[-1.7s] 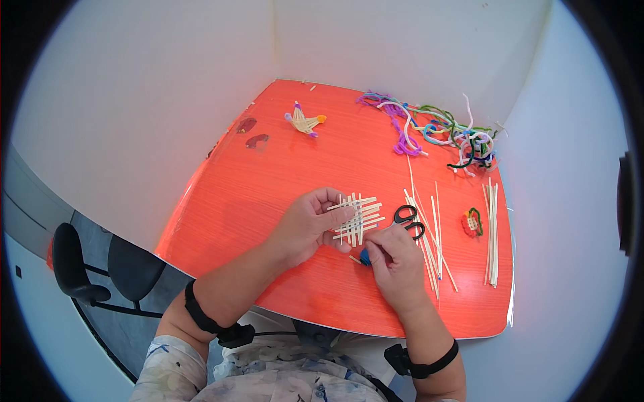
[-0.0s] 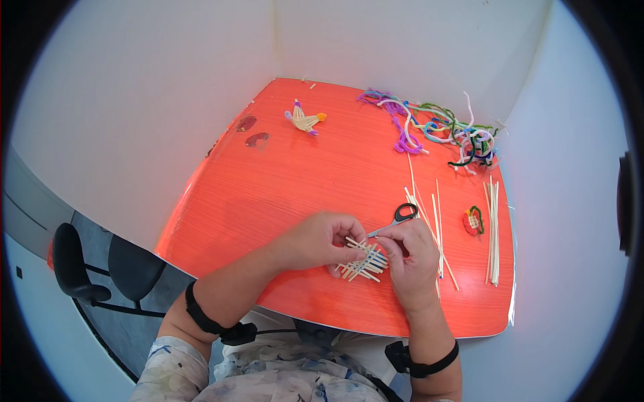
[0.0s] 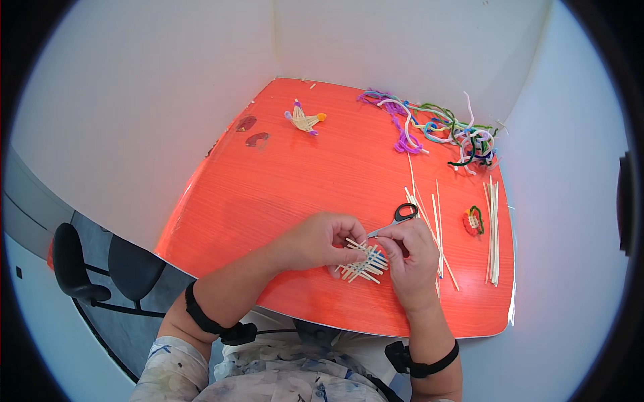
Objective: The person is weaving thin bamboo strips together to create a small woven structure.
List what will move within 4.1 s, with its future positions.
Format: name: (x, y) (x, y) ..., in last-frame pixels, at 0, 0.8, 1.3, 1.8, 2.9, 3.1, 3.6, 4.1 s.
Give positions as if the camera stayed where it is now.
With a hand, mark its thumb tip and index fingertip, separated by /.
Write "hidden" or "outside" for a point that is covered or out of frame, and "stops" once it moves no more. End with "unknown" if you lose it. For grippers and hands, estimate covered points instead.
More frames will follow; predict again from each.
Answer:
woven bamboo lattice: (363, 261) (362, 226) (350, 206) (341, 201) (341, 192) (349, 198) (360, 203) (356, 201)
blue thread spool: (373, 261) (373, 261) (373, 261) (329, 312) (366, 264) (361, 269) stops
left hand: (362, 258)/(363, 247) (356, 222)/(354, 215) (346, 198)/(339, 197) (337, 193)/(329, 193) (329, 180)/(328, 182) (338, 185)/(335, 187) (351, 196)/(343, 193) (349, 194)/(340, 191)
right hand: (383, 239)/(387, 235) (371, 243)/(370, 236) (360, 252)/(359, 242) (328, 310)/(336, 247) (368, 251)/(391, 211) (359, 254)/(388, 207) (351, 254)/(370, 211) (360, 247)/(359, 244)

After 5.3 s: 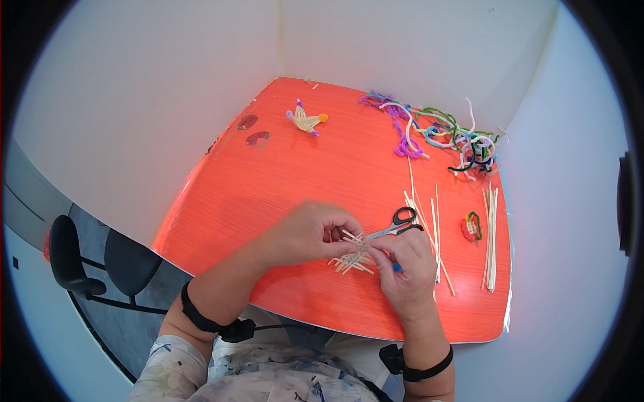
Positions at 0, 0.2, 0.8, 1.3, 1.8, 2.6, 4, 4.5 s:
woven bamboo lattice: (355, 254) (356, 264) (367, 239) (359, 210) (366, 234) (363, 267) (363, 230) (353, 201)
left hand: (351, 249)/(355, 237) (351, 260)/(356, 247) (359, 236)/(359, 225) (349, 207)/(346, 199) (356, 229)/(357, 212) (358, 260)/(363, 244) (355, 224)/(350, 214) (340, 194)/(337, 190)
right hand: (372, 251)/(379, 244) (372, 252)/(381, 245) (376, 246)/(374, 240) (362, 254)/(362, 246) (369, 249)/(372, 241) (383, 245)/(388, 241) (383, 234)/(380, 237) (370, 249)/(372, 247)

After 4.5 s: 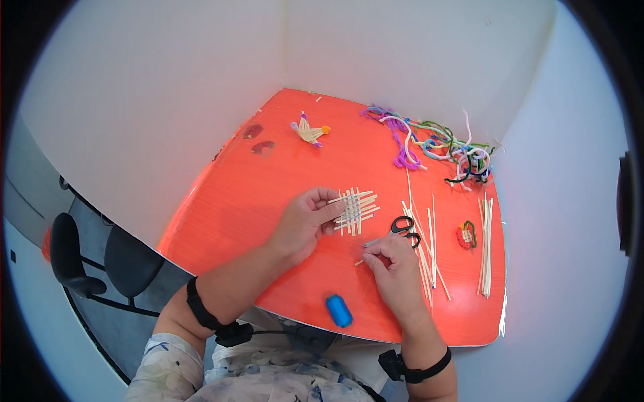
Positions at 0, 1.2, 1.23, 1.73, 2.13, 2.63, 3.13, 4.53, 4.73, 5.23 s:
woven bamboo lattice: (353, 210) (370, 237) (370, 237) (371, 244) (370, 244) (368, 247) stops
left hand: (341, 203)/(338, 199) (359, 231)/(363, 225) (359, 231)/(363, 225) (362, 238)/(364, 232) (365, 242)/(369, 231) (365, 245)/(368, 238) (366, 245)/(368, 239) (364, 243)/(363, 238) (363, 245)/(364, 241) (365, 245)/(367, 242)
right hand: (368, 255)/(371, 253) (371, 246)/(370, 243) (371, 247)/(369, 243) (378, 241)/(377, 244) (378, 242)/(376, 242) stops

